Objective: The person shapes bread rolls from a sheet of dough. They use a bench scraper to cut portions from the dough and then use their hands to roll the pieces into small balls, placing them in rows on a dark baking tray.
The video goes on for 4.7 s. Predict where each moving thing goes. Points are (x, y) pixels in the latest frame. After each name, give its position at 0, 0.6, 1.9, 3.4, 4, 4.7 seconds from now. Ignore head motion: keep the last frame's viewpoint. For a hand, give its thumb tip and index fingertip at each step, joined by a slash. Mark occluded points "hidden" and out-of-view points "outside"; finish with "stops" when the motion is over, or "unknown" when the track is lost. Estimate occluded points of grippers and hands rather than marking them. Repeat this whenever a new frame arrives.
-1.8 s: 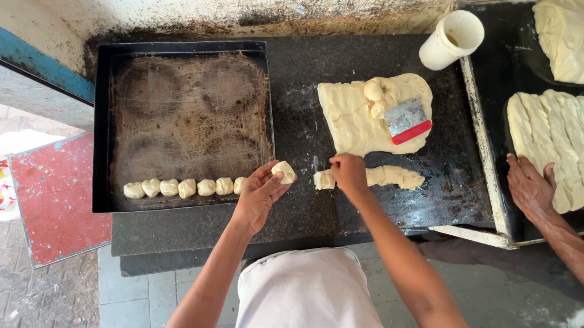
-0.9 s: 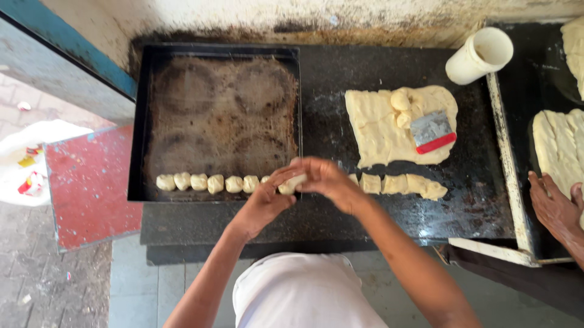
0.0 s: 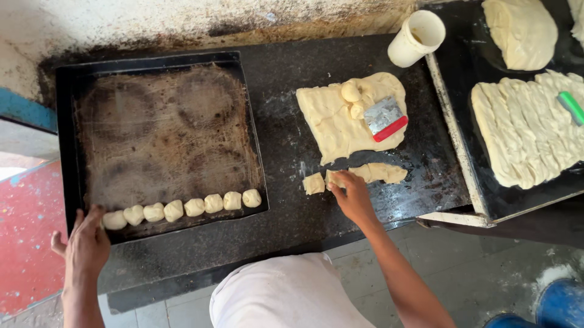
small dough piece: (314, 183) (313, 187) (254, 192) (287, 171) (258, 163) (267, 191)
long dough strip: hidden hidden (369, 106) (359, 123) stops
left hand: (98, 227)/(102, 207) (293, 209)/(295, 198) (249, 199)/(247, 187) (272, 180)/(280, 167) (254, 178)/(251, 164) (254, 200)/(252, 178)
right hand: (326, 182)/(330, 170) (312, 185)/(315, 179) (369, 114)/(369, 106) (288, 188)/(284, 173) (296, 207)/(291, 182) (273, 211)/(266, 197)

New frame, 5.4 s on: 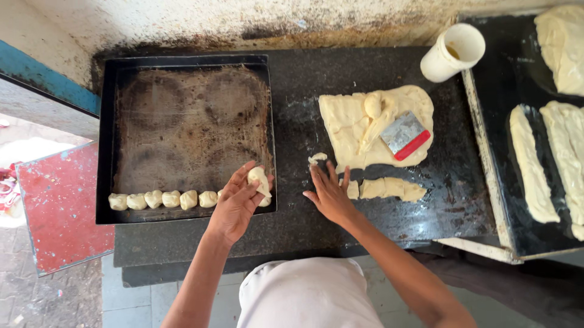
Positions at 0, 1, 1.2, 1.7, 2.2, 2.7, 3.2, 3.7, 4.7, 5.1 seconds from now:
small dough piece: (352, 190) (352, 190) (352, 190) (315, 193) (280, 187) (291, 189) (292, 186) (284, 195) (247, 183) (247, 181)
small dough piece: (372, 189) (372, 189) (372, 189) (372, 189) (372, 189) (372, 189) (372, 189) (372, 189) (377, 188) (327, 188)
left hand: (253, 184)/(254, 166) (246, 166)/(247, 155) (267, 180)/(268, 170) (305, 202)/(309, 196) (283, 188)/(279, 184) (292, 200)/(294, 186) (285, 191)/(290, 172) (286, 196)/(292, 170) (255, 189)/(250, 176) (319, 195)/(320, 169)
right hand: (301, 191)/(304, 164) (265, 169)/(257, 155) (307, 177)/(301, 167) (319, 208)/(320, 198) (290, 211)/(286, 193) (299, 184)/(290, 175) (301, 203)/(293, 194) (292, 183)/(283, 164) (366, 201)/(368, 189) (330, 177)/(327, 166)

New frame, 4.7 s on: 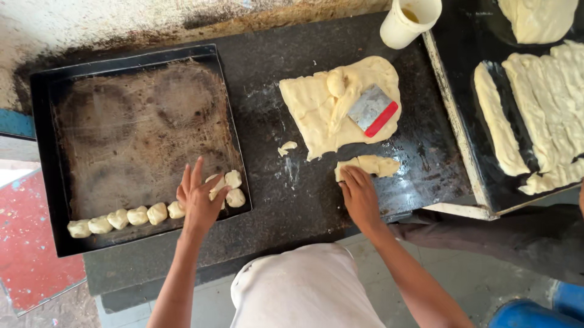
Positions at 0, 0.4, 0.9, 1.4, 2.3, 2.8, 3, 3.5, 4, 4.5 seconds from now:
small dough piece: (347, 169) (292, 180) (280, 186) (271, 183) (269, 169) (261, 178) (257, 177) (229, 192) (196, 187) (199, 191)
left hand: (226, 189)/(219, 177) (289, 187)/(286, 159) (278, 192)/(274, 180) (265, 186)/(274, 169) (256, 175)/(256, 170) (253, 181)/(255, 161) (259, 183)/(261, 164) (220, 190)/(234, 172) (187, 186)/(181, 169) (224, 183)/(213, 160)
right hand: (340, 182)/(341, 169) (298, 165)/(293, 155) (287, 187)/(278, 176) (286, 180)/(284, 172) (286, 190)/(286, 154) (271, 193)/(260, 180) (270, 199)/(264, 194) (244, 213)/(235, 188) (215, 177)/(213, 165) (365, 174)/(364, 165)

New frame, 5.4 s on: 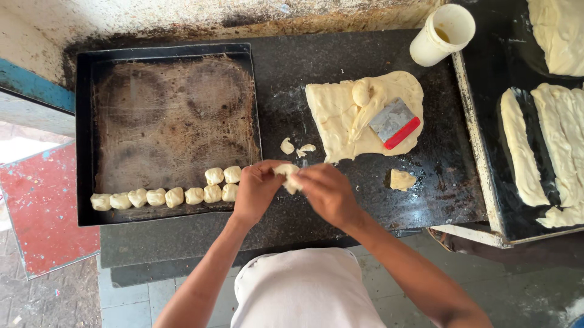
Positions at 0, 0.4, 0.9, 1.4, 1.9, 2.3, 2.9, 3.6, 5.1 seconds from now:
small dough piece: (288, 176) (295, 172) (272, 146) (286, 165) (277, 162) (266, 155) (225, 183) (198, 181) (194, 178)
small dough piece: (402, 180) (402, 180) (402, 180) (402, 180) (402, 180) (402, 180) (402, 180) (402, 180) (286, 177)
left hand: (286, 173)/(290, 162) (285, 179)/(292, 162) (266, 153)/(265, 146) (278, 166)/(275, 166) (275, 162)/(272, 151) (264, 158)/(260, 140) (220, 181)/(228, 161) (204, 185)/(202, 171) (283, 191)/(288, 171)
right hand: (298, 184)/(293, 173) (303, 182)/(308, 149) (299, 227)/(304, 214) (292, 168)/(287, 154) (286, 188)/(286, 182) (298, 184)/(297, 166) (245, 193)/(234, 168) (318, 185)/(316, 181) (293, 182)/(298, 150)

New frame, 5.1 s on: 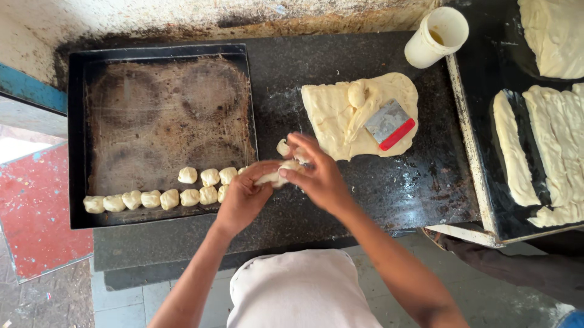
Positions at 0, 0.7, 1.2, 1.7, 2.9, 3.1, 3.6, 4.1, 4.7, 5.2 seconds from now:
small dough piece: (187, 175) (187, 175) (187, 175) (187, 175) hidden hidden (176, 180) (187, 180) (201, 180) (201, 180)
small dough piece: (280, 174) (249, 142) (281, 170) (275, 165) (236, 184) (219, 184) (200, 183) (183, 183) stops
long dough strip: (361, 118) (361, 118) (361, 118) (361, 118) (361, 118) (361, 118) (361, 118) (361, 118) (364, 114) (337, 164)
round dough lump: (357, 94) (357, 94) (357, 94) (357, 94) (357, 94) (357, 94) (357, 94) (357, 94) (361, 94) (311, 183)
dough scrap: (303, 154) (303, 154) (303, 154) (303, 154) (303, 154) (303, 154) (303, 154) (290, 148) (302, 146) (302, 146)
left hand: (278, 188)/(283, 168) (255, 148)/(250, 138) (277, 165)/(273, 158) (279, 167)/(276, 156) (182, 171)/(176, 151) (185, 184)/(192, 171) (184, 187)/(183, 171) (236, 187)/(224, 163) (243, 199)/(243, 186) (277, 194)/(278, 179)
right hand: (287, 179)/(292, 148) (308, 210)/(310, 205) (286, 186)/(282, 172) (282, 207)/(285, 204) (246, 165)/(227, 173) (231, 157)/(208, 174) (205, 172)/(199, 167) (282, 155)/(288, 141) (367, 98)/(374, 71) (325, 208)/(332, 188)

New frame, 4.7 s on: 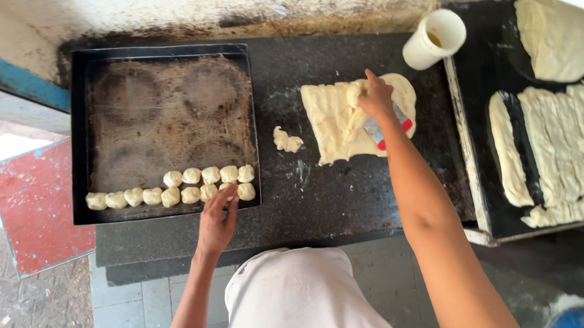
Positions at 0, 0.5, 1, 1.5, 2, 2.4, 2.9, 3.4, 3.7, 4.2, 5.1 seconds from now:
bench scraper with red handle: (392, 126) (392, 126) (392, 126) (392, 126) (388, 128) (322, 163) (350, 176) (376, 142) stops
long dough strip: (358, 114) (327, 164) (329, 172) (338, 184) (336, 189) (326, 184) (354, 192) stops
round dough lump: (355, 94) (303, 182) (349, 170) (368, 184) stops
small dough piece: hidden hidden hidden hidden hidden hidden (293, 193) (288, 181) (272, 180) (288, 153) (281, 183)
dough scrap: (292, 143) (292, 143) (292, 143) (292, 143) (292, 143) (292, 143) (292, 143) (292, 143) (295, 148) (299, 189) hidden
left hand: (235, 197)/(234, 184) (268, 193)/(270, 178) (312, 191)/(319, 179) (302, 193)/(306, 158) (299, 201)/(283, 166) (293, 196)/(276, 168) (288, 199)/(290, 187) (283, 180)/(284, 173) (265, 177)/(266, 168) (288, 156)/(288, 149) (282, 196)/(285, 180)
right hand: (362, 97)/(369, 71) (316, 207)/(324, 187) (340, 175)/(351, 165) (313, 213)/(334, 184) (382, 128)/(417, 126) (321, 165)/(329, 156) (346, 166)/(358, 160) (348, 162)/(370, 139) (301, 143)/(299, 133) (300, 186)/(300, 162) (291, 184)/(284, 171)

